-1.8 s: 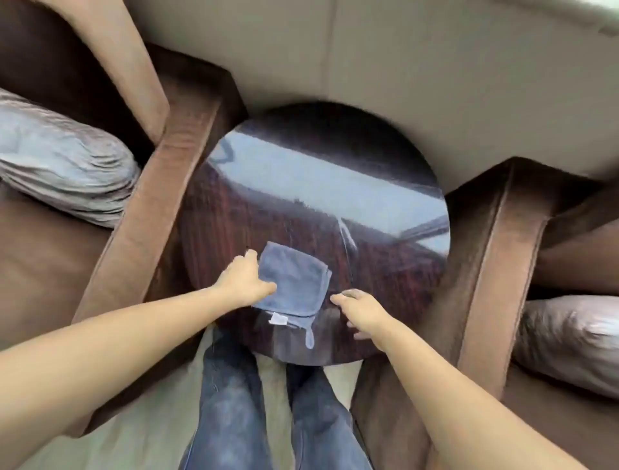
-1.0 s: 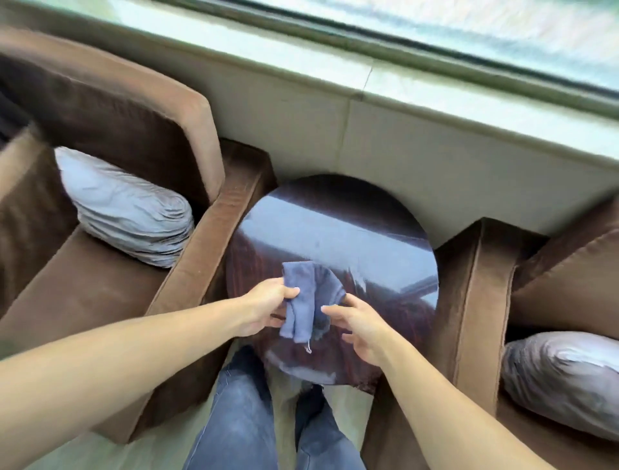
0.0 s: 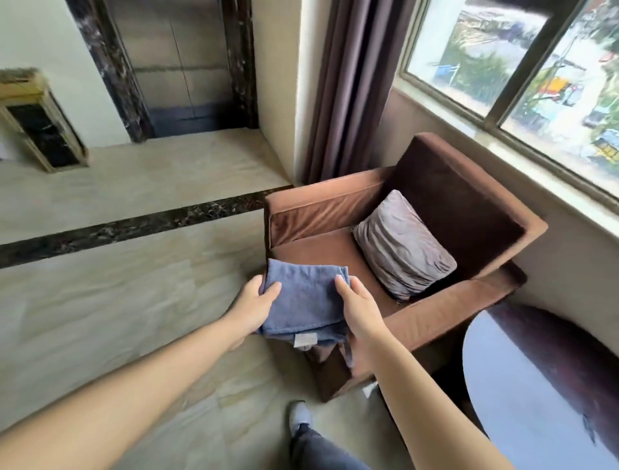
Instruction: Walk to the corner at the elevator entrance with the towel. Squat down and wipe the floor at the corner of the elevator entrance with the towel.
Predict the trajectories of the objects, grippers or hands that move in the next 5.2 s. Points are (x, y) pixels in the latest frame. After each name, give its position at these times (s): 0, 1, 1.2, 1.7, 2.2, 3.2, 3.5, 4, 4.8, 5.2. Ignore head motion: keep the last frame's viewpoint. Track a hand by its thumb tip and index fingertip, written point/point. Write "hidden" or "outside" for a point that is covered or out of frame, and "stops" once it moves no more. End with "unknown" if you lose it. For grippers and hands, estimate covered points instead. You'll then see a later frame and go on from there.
folded blue-gray towel: (306, 302) (214, 129) (214, 112) (240, 82) (261, 117) (274, 165) (276, 186) (274, 179) (266, 159) (254, 139)
left hand: (279, 282)/(281, 284) (198, 121)/(202, 131) (209, 108)/(208, 113) (234, 79)/(235, 83) (254, 116)/(255, 116) (262, 160)/(262, 159) (268, 166)/(266, 162) (271, 168)/(267, 164) (248, 152)/(245, 150) (247, 153)/(244, 150)
right hand: (334, 277)/(329, 288) (230, 119)/(227, 119) (223, 103)/(223, 105) (254, 79)/(252, 77) (272, 115)/(270, 114) (266, 166)/(270, 163) (268, 187)/(275, 185) (268, 180)/(273, 176) (259, 159)/(263, 156) (248, 141)/(250, 137)

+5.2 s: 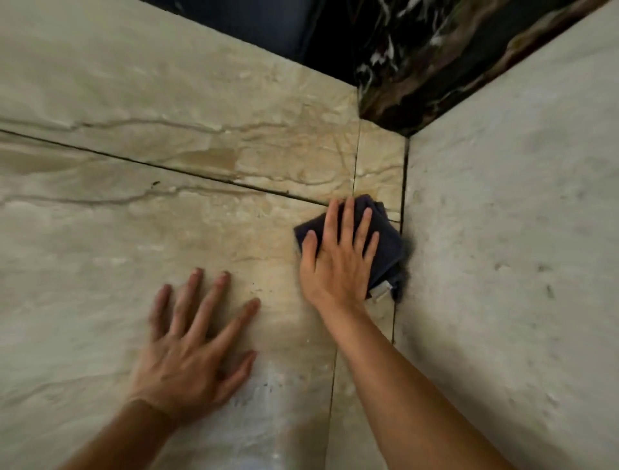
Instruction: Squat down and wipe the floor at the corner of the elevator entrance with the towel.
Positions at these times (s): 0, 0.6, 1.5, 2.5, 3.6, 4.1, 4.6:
folded blue-gray towel: (352, 244) (371, 166) (366, 170) (289, 5) outside (292, 62) outside
left hand: (249, 354)/(250, 298) (247, 347)/(245, 293) (242, 353)/(245, 301) (202, 54)/(171, 12) (198, 57)/(171, 20) (195, 49)/(170, 25) (197, 39)/(170, 9)
right hand: (315, 232)/(340, 199) (334, 158)/(354, 129) (333, 163)/(355, 137) (252, 18)/outside outside (244, 80)/(261, 35) outside

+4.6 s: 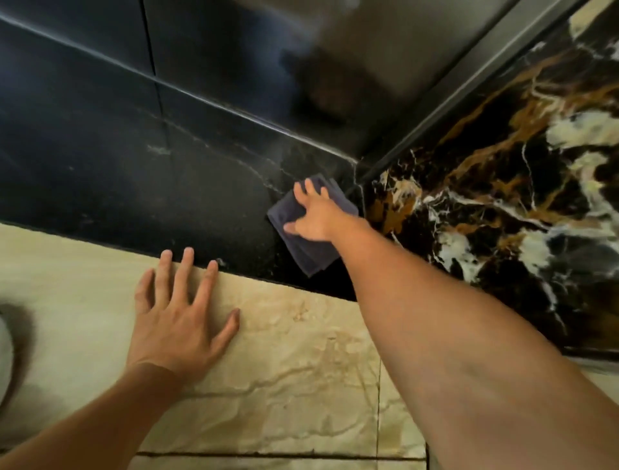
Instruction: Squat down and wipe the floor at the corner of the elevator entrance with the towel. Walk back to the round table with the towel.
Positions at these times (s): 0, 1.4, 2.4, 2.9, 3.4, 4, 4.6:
folded blue-gray towel: (311, 225) outside hidden hidden hidden hidden hidden
left hand: (237, 310)/(212, 264) outside unknown
right hand: (286, 225)/(299, 182) outside unknown

